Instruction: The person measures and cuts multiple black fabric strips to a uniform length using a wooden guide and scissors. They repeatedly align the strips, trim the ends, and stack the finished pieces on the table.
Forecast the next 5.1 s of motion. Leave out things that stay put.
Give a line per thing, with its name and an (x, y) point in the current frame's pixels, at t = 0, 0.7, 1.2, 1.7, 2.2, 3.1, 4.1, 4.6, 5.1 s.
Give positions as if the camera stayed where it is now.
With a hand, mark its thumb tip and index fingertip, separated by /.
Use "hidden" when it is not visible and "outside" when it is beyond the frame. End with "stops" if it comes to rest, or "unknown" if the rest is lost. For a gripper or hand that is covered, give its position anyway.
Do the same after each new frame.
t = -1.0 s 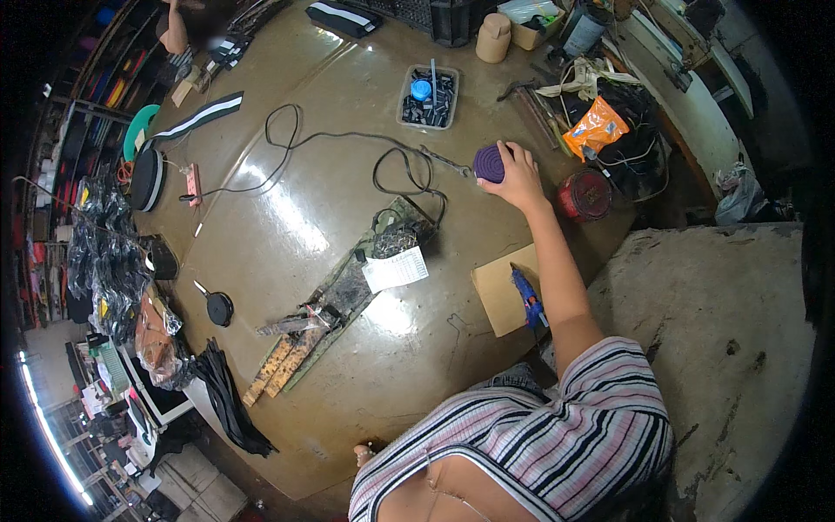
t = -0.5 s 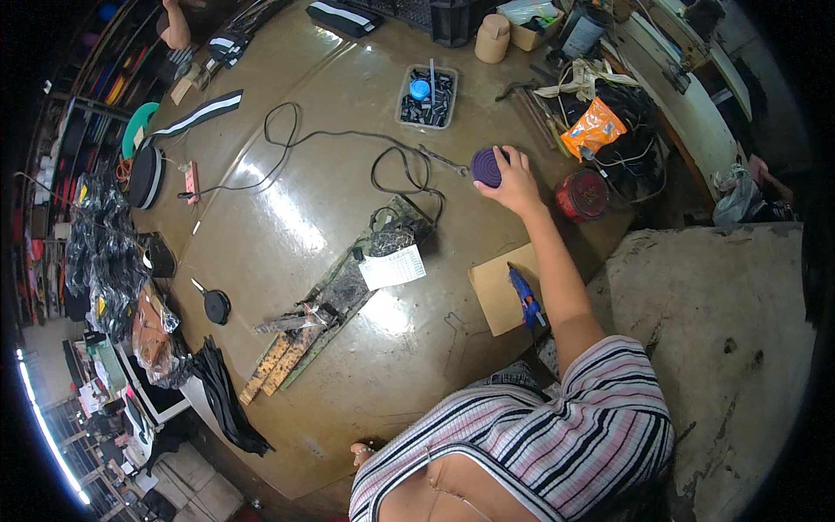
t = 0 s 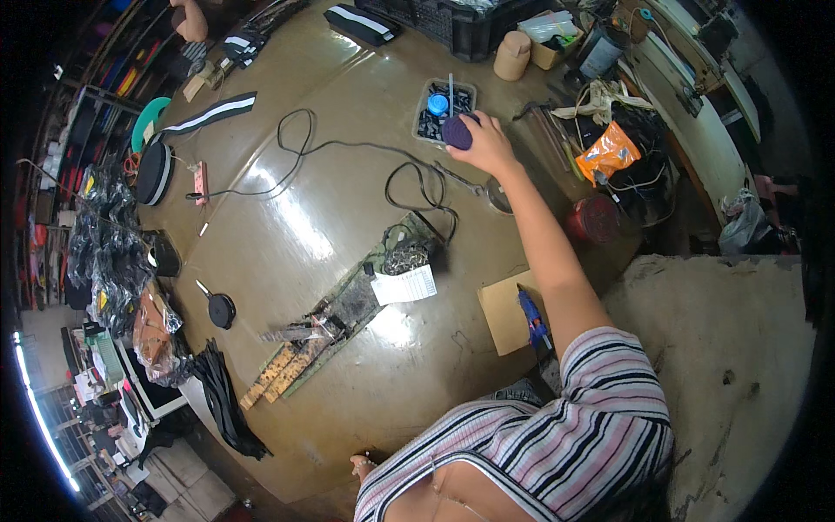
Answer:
purple webbing roll: (458, 133) (513, 156) stops
small round blue case: (437, 103) (436, 103) (463, 101) (494, 128) (523, 158) stops
right hand: (452, 152)/(465, 117) (442, 114)/(446, 103) (470, 116)/(472, 95) (486, 128)/(499, 113) (455, 18)/(461, 5) (329, 305)/(329, 295) (395, 424)/(378, 412) (399, 429)/(383, 418) (390, 418)/(374, 407)

